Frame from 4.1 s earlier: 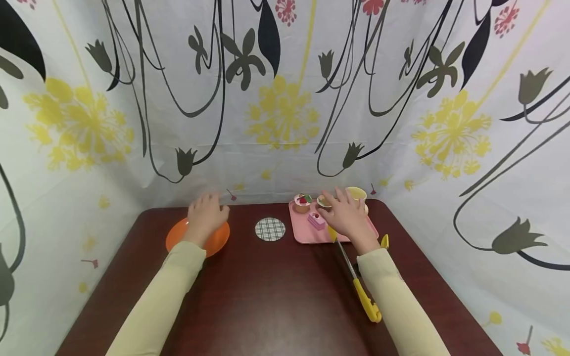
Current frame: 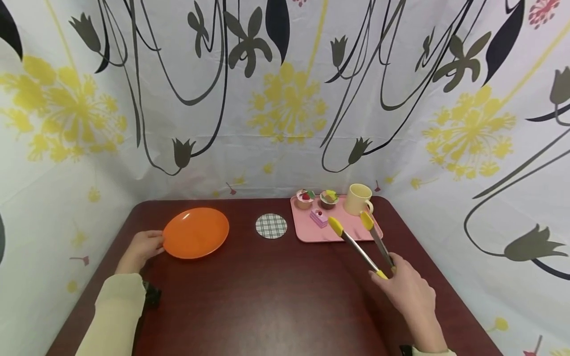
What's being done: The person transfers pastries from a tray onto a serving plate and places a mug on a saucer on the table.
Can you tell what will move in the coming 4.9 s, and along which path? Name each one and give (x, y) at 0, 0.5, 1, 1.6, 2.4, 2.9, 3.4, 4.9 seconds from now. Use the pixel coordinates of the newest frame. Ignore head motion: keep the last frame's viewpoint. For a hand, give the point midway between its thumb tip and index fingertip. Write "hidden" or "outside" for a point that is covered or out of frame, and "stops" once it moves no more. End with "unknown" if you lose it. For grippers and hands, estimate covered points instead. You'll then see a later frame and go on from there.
metal tongs with yellow tips: (373, 253) (354, 253) (349, 245) (348, 242) (344, 242) (330, 234) (304, 225) (247, 232)
pink cake slice: (319, 218) (319, 218) (319, 218) (319, 216) (313, 213) (298, 203) (271, 197) (210, 213)
right hand: (385, 266) (364, 262) (359, 258) (358, 257) (353, 254) (341, 247) (315, 239) (259, 243)

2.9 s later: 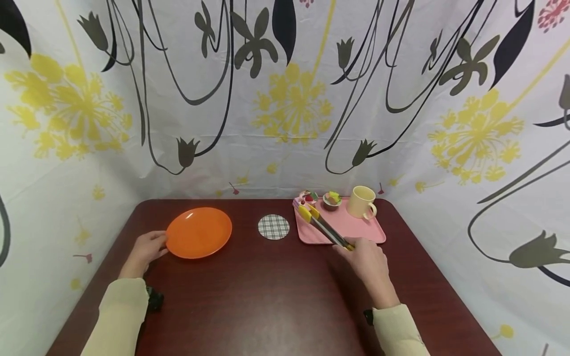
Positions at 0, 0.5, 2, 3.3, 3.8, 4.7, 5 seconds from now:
metal tongs with yellow tips: (333, 236) (307, 227) (250, 232) (245, 231) (245, 231) (255, 227) (260, 225)
pink cake slice: (301, 205) (274, 198) (213, 213) (211, 216) stops
right hand: (344, 250) (318, 241) (262, 244) (257, 242) (257, 242) (266, 237) (274, 234)

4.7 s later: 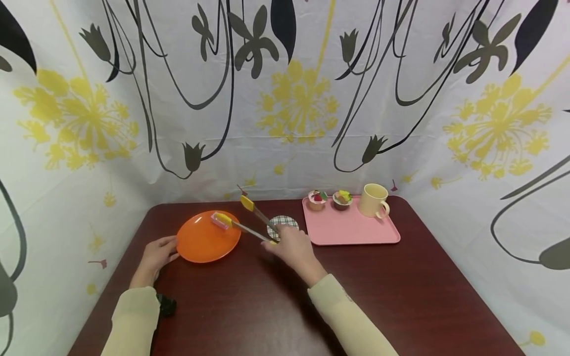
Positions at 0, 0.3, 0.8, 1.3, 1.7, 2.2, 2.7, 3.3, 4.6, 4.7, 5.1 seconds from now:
metal tongs with yellow tips: (262, 229) (267, 227) (289, 226) (304, 229) (317, 234) (332, 242) (341, 246) (348, 239) (339, 225) (339, 225) (335, 223)
right hand: (273, 240) (281, 236) (301, 238) (319, 244) (334, 252) (348, 261) (358, 264) (363, 258) (352, 240) stops

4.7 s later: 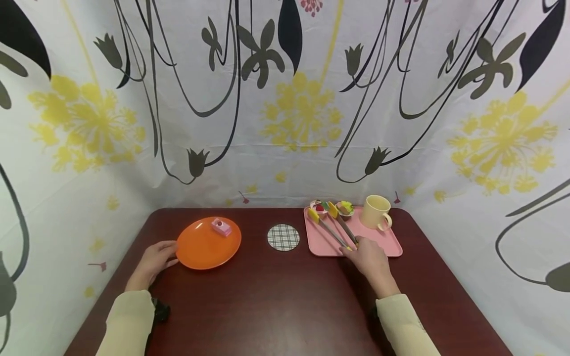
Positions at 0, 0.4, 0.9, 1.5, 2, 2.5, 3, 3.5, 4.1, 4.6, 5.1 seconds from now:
metal tongs with yellow tips: (340, 234) (336, 232) (334, 229) (334, 229) (335, 228) (331, 227) (324, 226) (310, 228) (290, 226) (272, 228) (254, 229)
cupcake with red strawberry topping: (319, 209) (319, 209) (317, 208) (316, 207) (317, 207) (311, 205) (302, 203) (288, 204) (268, 202) (248, 204) (230, 208)
right hand: (352, 250) (349, 250) (346, 247) (346, 245) (347, 246) (345, 245) (337, 245) (322, 244) (303, 239) (285, 238) (269, 240)

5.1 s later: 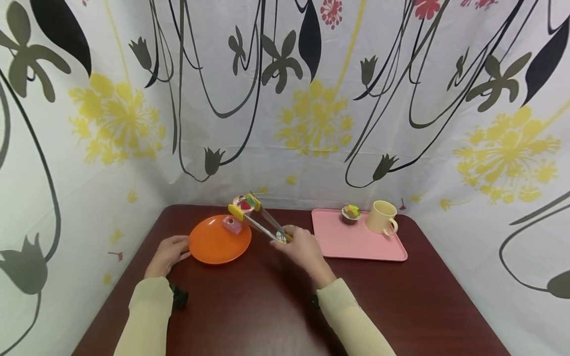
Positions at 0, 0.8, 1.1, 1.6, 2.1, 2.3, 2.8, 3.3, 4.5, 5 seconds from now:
metal tongs with yellow tips: (266, 226) (244, 237) (238, 239) (233, 241) (231, 242) (232, 242) (231, 243) (236, 243) (267, 241) (302, 242)
cupcake with red strawberry topping: (243, 206) (218, 218) (213, 222) (208, 227) stops
right hand: (281, 238) (259, 248) (254, 251) (248, 253) (245, 251) (245, 252) (245, 253) (251, 255) (281, 250) (314, 256)

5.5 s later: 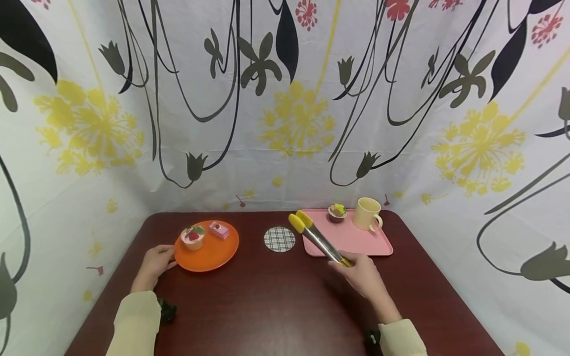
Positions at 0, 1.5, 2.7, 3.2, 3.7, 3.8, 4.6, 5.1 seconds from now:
metal tongs with yellow tips: (324, 245) (363, 244) (356, 235) (355, 234) (353, 233) (353, 232) (355, 233) (351, 229)
right hand: (335, 259) (374, 263) (368, 253) (365, 252) (360, 249) stops

